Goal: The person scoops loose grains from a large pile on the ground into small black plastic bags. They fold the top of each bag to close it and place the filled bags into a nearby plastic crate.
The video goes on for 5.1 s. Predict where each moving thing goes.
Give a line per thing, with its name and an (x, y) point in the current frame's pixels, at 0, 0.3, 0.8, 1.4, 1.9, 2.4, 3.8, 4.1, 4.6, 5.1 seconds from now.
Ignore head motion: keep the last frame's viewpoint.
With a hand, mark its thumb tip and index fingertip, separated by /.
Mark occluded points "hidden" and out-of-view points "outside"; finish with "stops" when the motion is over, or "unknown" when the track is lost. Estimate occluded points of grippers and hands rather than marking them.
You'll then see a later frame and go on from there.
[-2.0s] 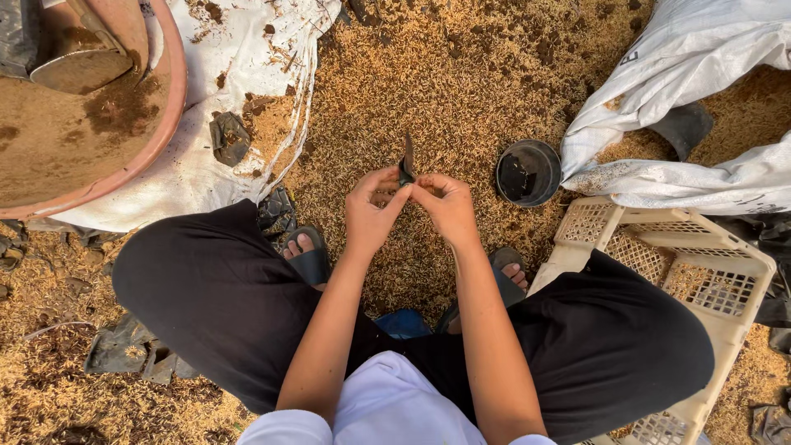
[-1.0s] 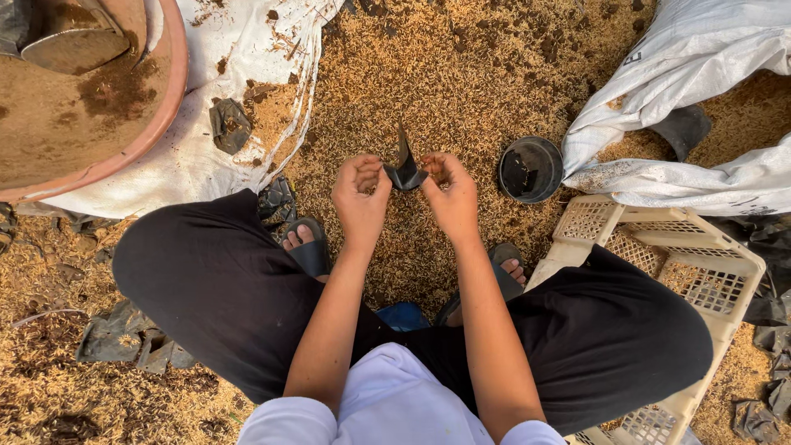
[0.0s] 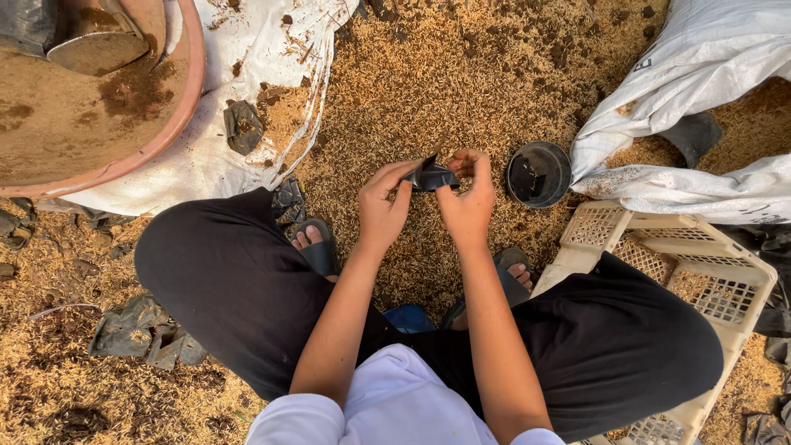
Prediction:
small black plastic bag: (430, 177) (425, 168) (422, 166) (434, 173) (419, 174) (427, 170) (420, 206) (417, 204) (380, 191) (365, 191)
left hand: (409, 177)/(416, 159) (396, 173)/(404, 143) (395, 170)/(396, 152) (415, 164)/(418, 148) (401, 159)/(406, 138) (417, 175)/(383, 144) (408, 208)/(409, 197) (399, 219)/(407, 223) (368, 197)/(373, 190) (356, 199)/(348, 176)
right hand: (441, 174)/(457, 161) (455, 165)/(463, 159) (454, 175)/(460, 163) (452, 169)/(457, 164) (441, 166)/(442, 162) (437, 172)/(446, 164) (418, 210)/(440, 191) (422, 219)/(444, 195) (400, 281)/(382, 253) (389, 185)/(393, 154)

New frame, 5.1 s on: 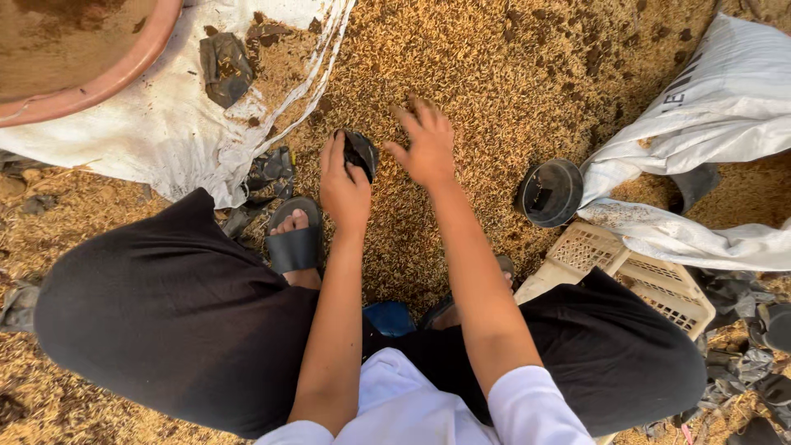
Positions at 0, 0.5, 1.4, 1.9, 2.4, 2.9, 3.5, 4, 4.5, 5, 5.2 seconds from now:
small black plastic bag: (360, 155) (410, 169) (418, 175) (413, 183) (414, 193) (412, 186) (412, 181) (402, 194) (404, 197) (407, 195) (415, 194)
left hand: (347, 162)/(341, 132) (394, 175)/(404, 147) (400, 198)/(405, 183) (403, 195)/(407, 168) (402, 208)/(408, 179) (412, 189)/(394, 172) (407, 193)/(396, 168) (422, 167)/(415, 162) (421, 170)/(411, 177) (419, 170)/(416, 169) (430, 169)/(424, 165)
right hand: (385, 149)/(396, 113) (416, 221)/(429, 184) (435, 172)/(440, 165) (429, 192)/(439, 181) (426, 199)/(433, 195) (419, 229)/(429, 205) (426, 200)/(428, 177) (394, 230)/(410, 188) (395, 231)/(410, 190) (395, 231)/(415, 186) (383, 228)/(402, 191)

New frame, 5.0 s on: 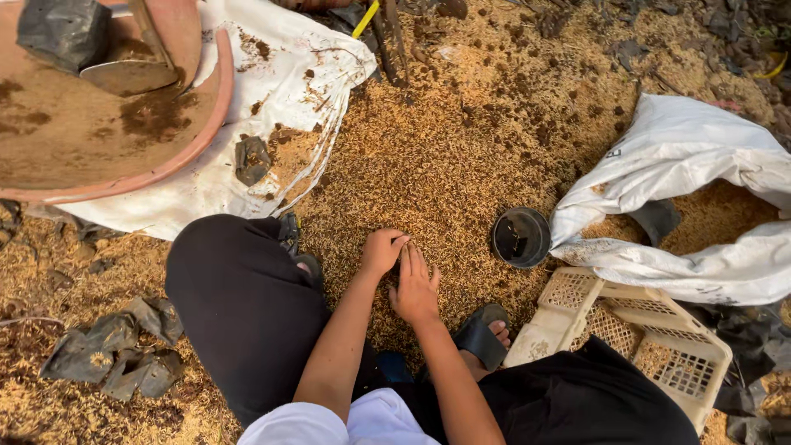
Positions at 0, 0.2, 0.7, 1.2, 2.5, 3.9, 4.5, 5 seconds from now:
left hand: (410, 233)/(409, 234) (419, 231)/(415, 230) (408, 249)/(402, 236) (392, 250)/(395, 236) unknown
right hand: (393, 291)/(408, 248) (382, 288)/(397, 254) (427, 292)/(443, 274) (419, 264)/(424, 250) (420, 231)/(425, 226) (391, 289)/(406, 254) (409, 252)/(412, 233) (417, 262)/(424, 247)

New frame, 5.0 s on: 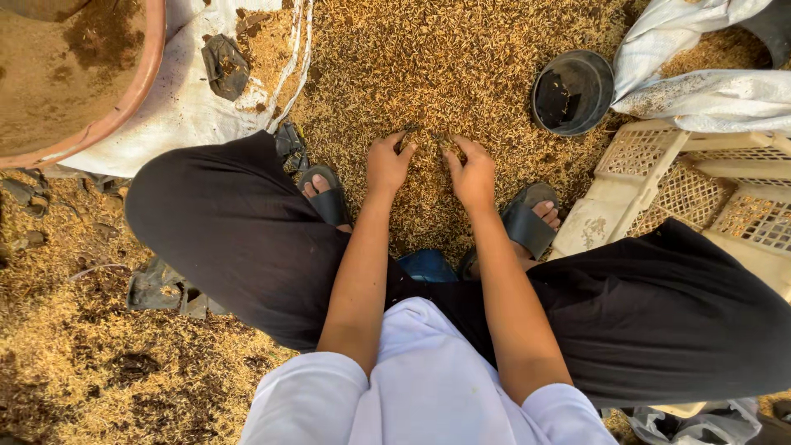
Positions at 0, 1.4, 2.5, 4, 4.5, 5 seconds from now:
left hand: (416, 143)/(403, 131) (418, 133)/(418, 133) (403, 134)/(392, 155) (412, 129)/(419, 126) (428, 131)/(423, 128) (414, 147)/(403, 158)
right hand: (442, 150)/(447, 130) (413, 191)/(424, 154) (433, 181)/(415, 156) (404, 190)/(420, 146) (412, 194)/(421, 149) (399, 201)/(411, 155)

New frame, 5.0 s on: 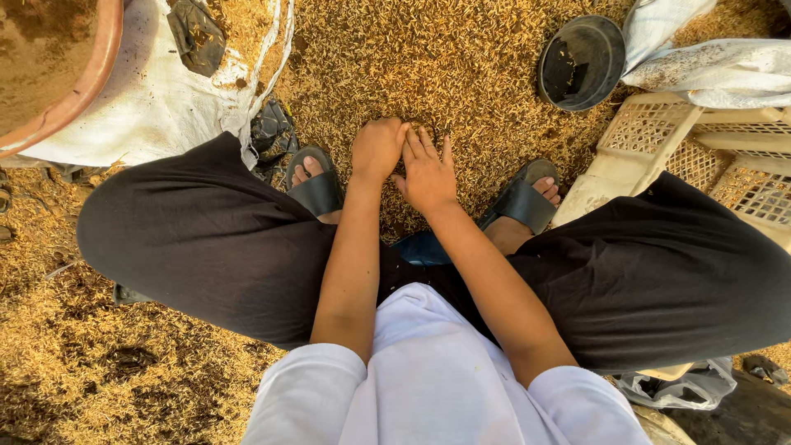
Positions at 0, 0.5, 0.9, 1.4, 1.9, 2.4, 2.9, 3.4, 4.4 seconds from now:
left hand: (408, 122)/(397, 133) (402, 122)/(385, 129) (408, 148)/(407, 166) (412, 123)/(392, 105) (419, 126)/(399, 112) (404, 122)/(395, 126) (407, 125)/(399, 127) (428, 112)/(422, 100) (424, 146)/(396, 113)
right hand: (394, 180)/(406, 130) (420, 137)/(412, 123) (416, 149)/(407, 146) (435, 120)/(441, 84) (439, 145)/(446, 127) (432, 153)/(433, 118) (401, 186)/(409, 135) (402, 179)/(426, 131) (436, 167)/(443, 151)

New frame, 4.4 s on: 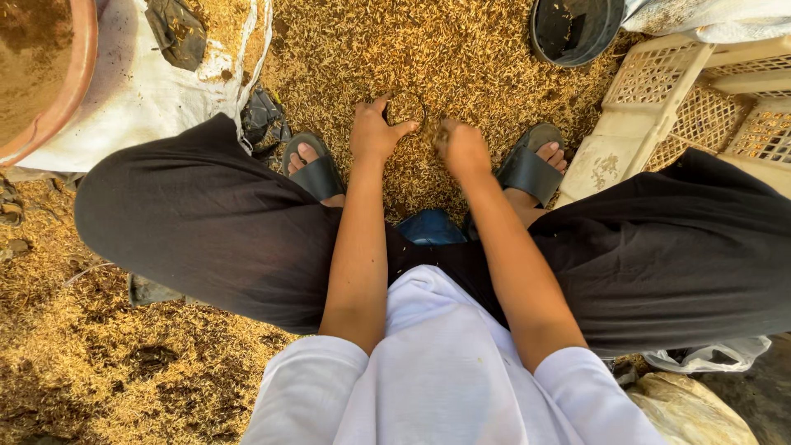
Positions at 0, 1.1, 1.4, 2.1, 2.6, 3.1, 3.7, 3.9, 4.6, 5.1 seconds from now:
small black plastic bag: (403, 112) (391, 119) (406, 119) (401, 120) (401, 115) (407, 113) (412, 109) (417, 108) (420, 104) (410, 100)
left hand: (419, 121)/(387, 90) (375, 92)/(370, 105) (397, 103)/(381, 113) (393, 109)/(385, 117) (391, 106)/(384, 114) (410, 83)/(404, 70) (383, 57)/(404, 52) (372, 42)/(435, 50) (379, 38)/(447, 62) (408, 77)/(386, 60)
right hand: (434, 143)/(440, 125) (401, 152)/(388, 138) (422, 135)/(426, 113) (399, 152)/(405, 112) (389, 171)/(398, 113) (414, 107)/(427, 92) (417, 92)/(417, 91) (410, 103)/(416, 93) (403, 103)/(418, 86) (418, 84)/(426, 76)

